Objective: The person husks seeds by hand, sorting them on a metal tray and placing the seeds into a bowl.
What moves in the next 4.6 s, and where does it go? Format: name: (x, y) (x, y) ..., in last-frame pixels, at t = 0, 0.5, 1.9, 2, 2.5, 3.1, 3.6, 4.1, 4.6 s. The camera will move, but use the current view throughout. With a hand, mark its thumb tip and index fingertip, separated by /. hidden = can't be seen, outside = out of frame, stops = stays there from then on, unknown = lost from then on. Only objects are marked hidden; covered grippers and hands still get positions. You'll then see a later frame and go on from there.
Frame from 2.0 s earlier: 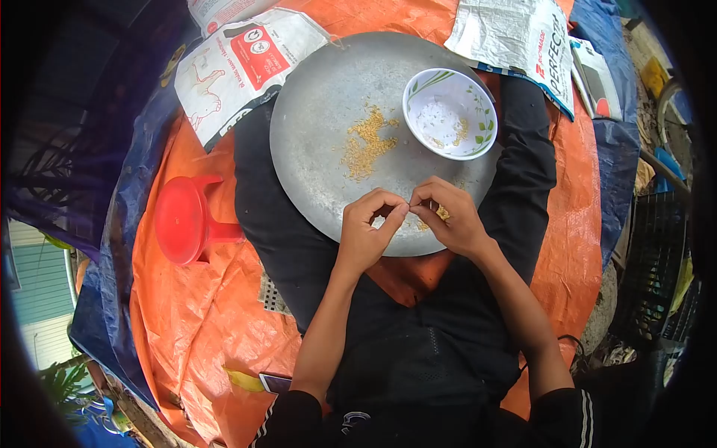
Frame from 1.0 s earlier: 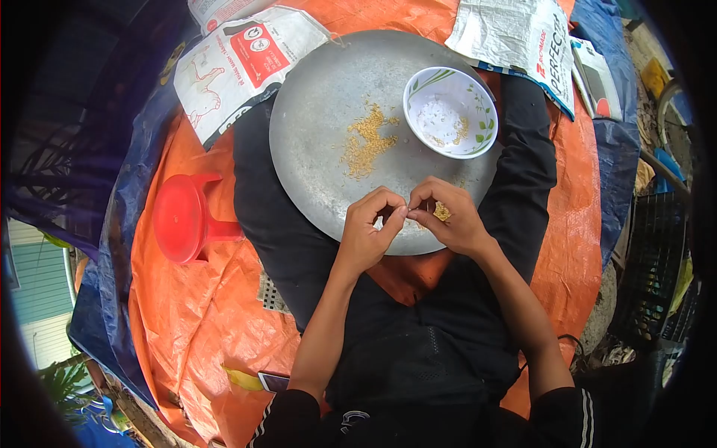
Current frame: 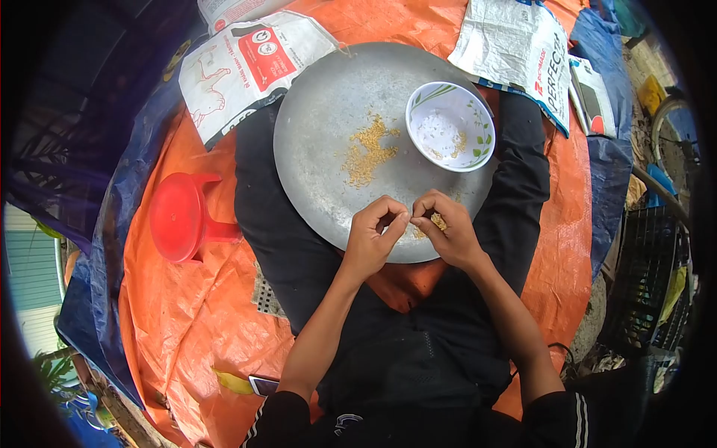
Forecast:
left hand: (407, 216)/(405, 221) (409, 218)/(406, 219) (404, 223)/(403, 220) (404, 223)/(403, 220) (404, 216)/(404, 213) (402, 216)/(401, 213) (404, 216)/(403, 211) (401, 216)/(403, 211) (402, 207)/(405, 203)

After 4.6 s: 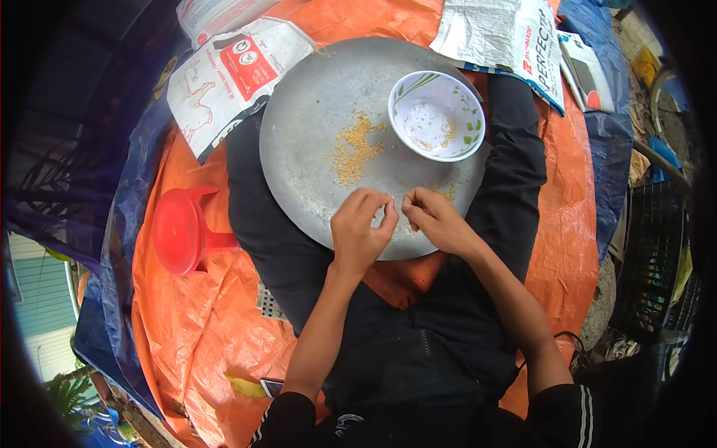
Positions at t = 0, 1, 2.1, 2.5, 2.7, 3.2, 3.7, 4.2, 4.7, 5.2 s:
small yellow seed: hidden hidden (382, 211) (380, 215) (390, 217) (391, 215) (389, 220) (391, 224) (390, 217) (391, 213)
left hand: (388, 204)/(389, 200) (406, 157)/(398, 154) (377, 205)/(382, 216) (377, 205)/(379, 217) (385, 208)/(384, 215) (388, 210)/(387, 217) (386, 210)/(384, 217) (389, 216)/(387, 223) (385, 210)/(384, 219) (386, 211)/(381, 218)
right hand: (406, 205)/(405, 210) (430, 222)/(434, 219) (409, 223)/(407, 217) (406, 220)/(409, 214) (397, 220)/(400, 212) (397, 220)/(400, 212) (394, 221)/(398, 214) (395, 226)/(398, 220) (393, 220)/(397, 213) (396, 218)/(398, 213)

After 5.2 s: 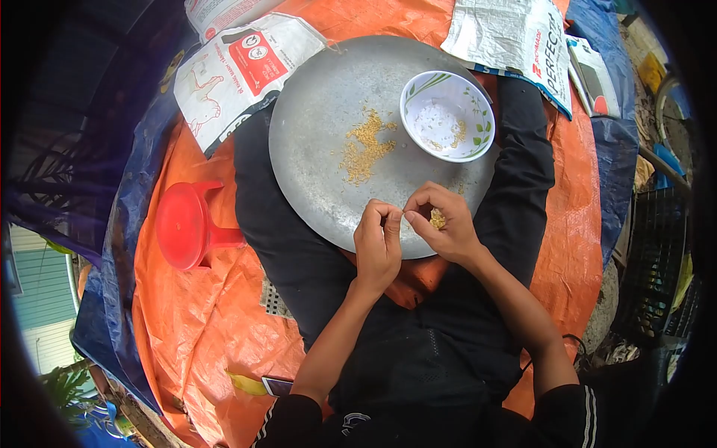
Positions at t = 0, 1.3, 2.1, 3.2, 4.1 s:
left hand: (398, 210)/(392, 217) (402, 227)/(400, 227) (399, 226)/(395, 227) (391, 179)/(388, 177) (389, 143)/(386, 140)
right hand: (408, 217)/(410, 212) (414, 225)/(412, 220) (411, 228)/(407, 222) (456, 143)/(460, 151) (441, 157)/(450, 157)

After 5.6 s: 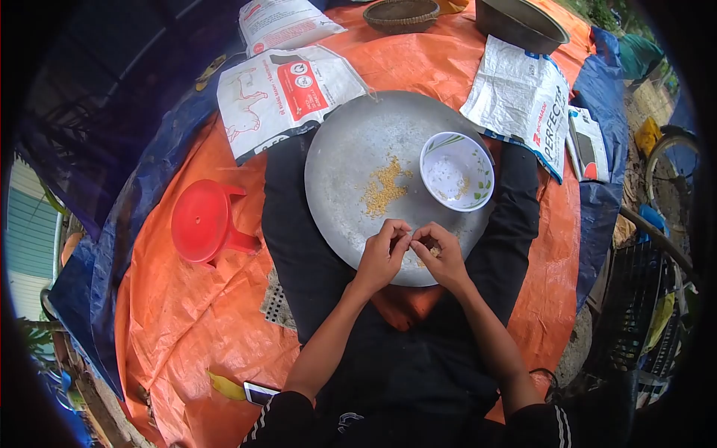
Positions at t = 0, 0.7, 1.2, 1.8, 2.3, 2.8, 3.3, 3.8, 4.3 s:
left hand: (408, 235)/(405, 228) (394, 233)/(391, 230) (404, 241)/(401, 238) (406, 243)/(403, 240) (407, 244)/(404, 240) (379, 226)/(376, 223) (360, 213)/(358, 212) (369, 216)/(367, 214) (402, 191)/(402, 192)
right hand: (412, 244)/(414, 240) (459, 209)/(459, 210) (514, 206)/(511, 206) (461, 225)/(466, 218) (453, 224)/(462, 225) (459, 246)/(462, 237) unknown

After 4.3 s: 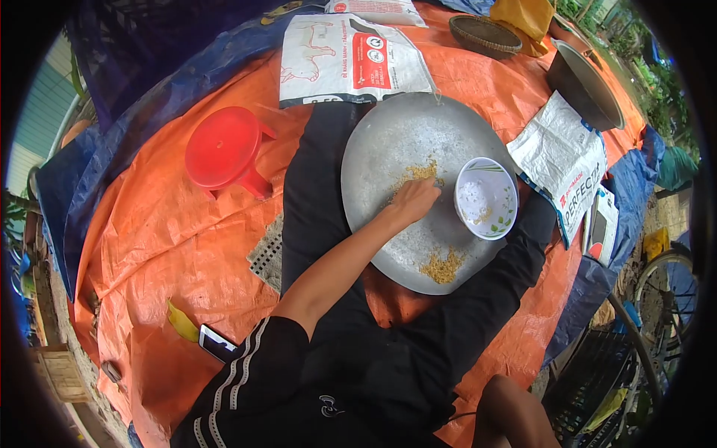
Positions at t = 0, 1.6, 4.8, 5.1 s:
left hand: (431, 195)/(429, 197) (429, 195)/(430, 192) (427, 231)/(430, 227) (420, 220)/(421, 210)

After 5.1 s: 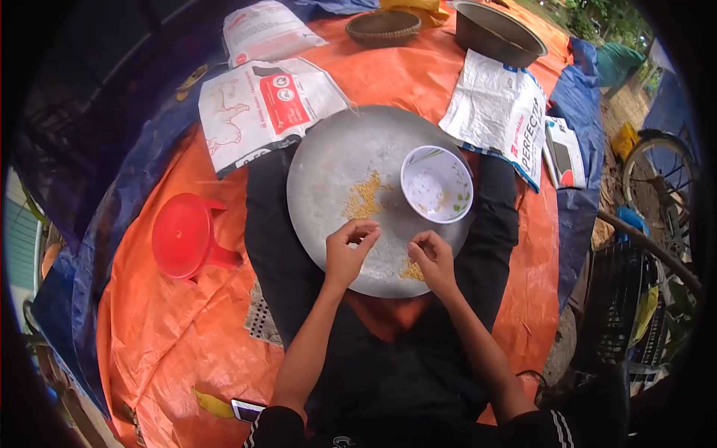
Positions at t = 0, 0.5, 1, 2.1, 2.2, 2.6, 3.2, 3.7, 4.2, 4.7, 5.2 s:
small yellow seed: (379, 227) (392, 244) (395, 249) (394, 246) (394, 245) (389, 250) (391, 249) (391, 250) (392, 247) stops
left hand: (378, 234)/(375, 226) (389, 247)/(386, 234) (391, 250)/(389, 240) (391, 247)/(389, 244) (391, 247)/(389, 245) (388, 242)/(386, 247) (390, 242)/(388, 249) (390, 243)/(388, 251) (391, 240)/(391, 247) (391, 237)/(392, 243) (393, 240)/(389, 242)
right hand: (409, 245)/(412, 244) (399, 248)/(399, 245) stops

